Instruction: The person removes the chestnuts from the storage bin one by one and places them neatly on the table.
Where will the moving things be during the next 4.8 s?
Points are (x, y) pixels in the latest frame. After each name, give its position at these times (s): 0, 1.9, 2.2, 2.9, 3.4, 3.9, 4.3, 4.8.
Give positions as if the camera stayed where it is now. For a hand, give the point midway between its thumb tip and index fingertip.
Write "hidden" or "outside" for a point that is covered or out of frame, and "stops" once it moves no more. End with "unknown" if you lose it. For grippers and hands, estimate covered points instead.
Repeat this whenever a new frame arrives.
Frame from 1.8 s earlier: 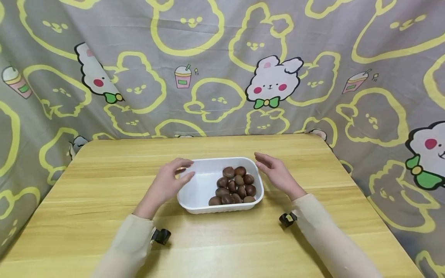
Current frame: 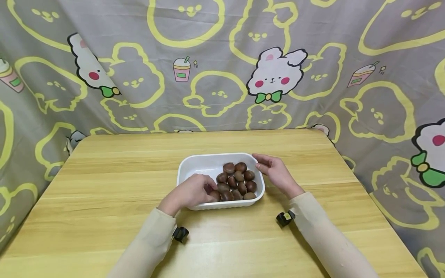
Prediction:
brown chestnut: (215, 195) (155, 174) stops
brown chestnut: (227, 197) (227, 197) (227, 197) (227, 197) (227, 197) (227, 197) (227, 197) (218, 190)
left hand: (217, 197) (153, 172) (153, 173) (152, 172) (162, 157) (200, 175) (213, 190) (216, 197)

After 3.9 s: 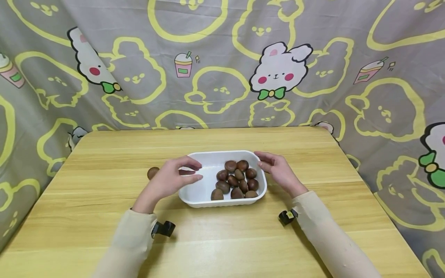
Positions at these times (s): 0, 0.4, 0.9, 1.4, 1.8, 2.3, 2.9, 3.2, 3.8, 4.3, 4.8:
brown chestnut: (217, 195) (217, 195) (218, 193) (218, 193) (216, 193) (215, 190) (214, 184) (207, 176) (180, 163) (150, 162) (140, 171)
left hand: (201, 173) (214, 188) (218, 195) (218, 197) (217, 197) (216, 193) (215, 187) (209, 179) (178, 164) (148, 162) (139, 171)

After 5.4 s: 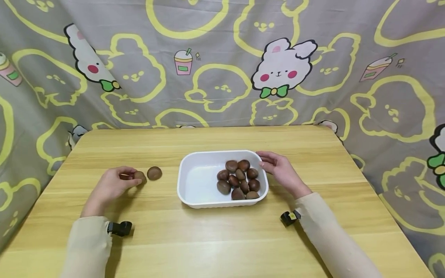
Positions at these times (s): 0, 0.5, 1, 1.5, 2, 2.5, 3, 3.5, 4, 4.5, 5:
oblong brown chestnut: (223, 187) (223, 187) (223, 187) (223, 187) (223, 187) (223, 187) (224, 189) (225, 188) (224, 188) (217, 176) (191, 165)
left hand: (139, 177) (137, 176) (135, 164) (173, 166) (215, 180) (226, 188) (225, 191) (226, 191) (225, 190) (217, 177) (191, 166)

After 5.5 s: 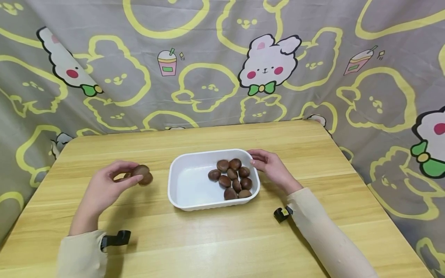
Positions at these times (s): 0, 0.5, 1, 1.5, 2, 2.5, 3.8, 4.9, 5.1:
oblong brown chestnut: (140, 171) (117, 179) (112, 186) (117, 191) (116, 192) stops
left hand: (139, 172) (113, 180) (110, 187) (114, 190) (114, 191) (112, 174) (210, 170) (215, 179) (215, 180)

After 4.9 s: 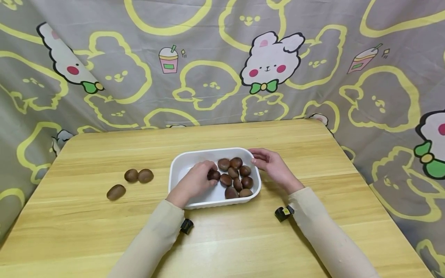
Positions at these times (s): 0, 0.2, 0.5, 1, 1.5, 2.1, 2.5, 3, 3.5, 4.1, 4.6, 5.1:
dark brown chestnut: (214, 176) (214, 176) (213, 176) (208, 170) (193, 163) (159, 163) (147, 172) (144, 184) (146, 189) stops
left hand: (217, 178) (217, 178) (216, 178) (212, 172) (195, 165) (160, 163) (148, 173) (146, 186) (146, 191) (144, 190) (158, 171) (196, 171)

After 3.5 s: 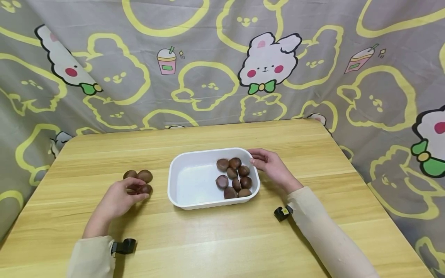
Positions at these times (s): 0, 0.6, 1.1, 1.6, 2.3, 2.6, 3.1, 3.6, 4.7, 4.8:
brown chestnut: (222, 182) (222, 182) (222, 182) (222, 182) (222, 182) (222, 181) (221, 182) (220, 182) (203, 175) (201, 175)
left hand: (145, 192) (143, 191) (156, 171) (194, 171) (221, 182) (224, 184) (223, 184) (222, 185) (207, 178) (205, 177)

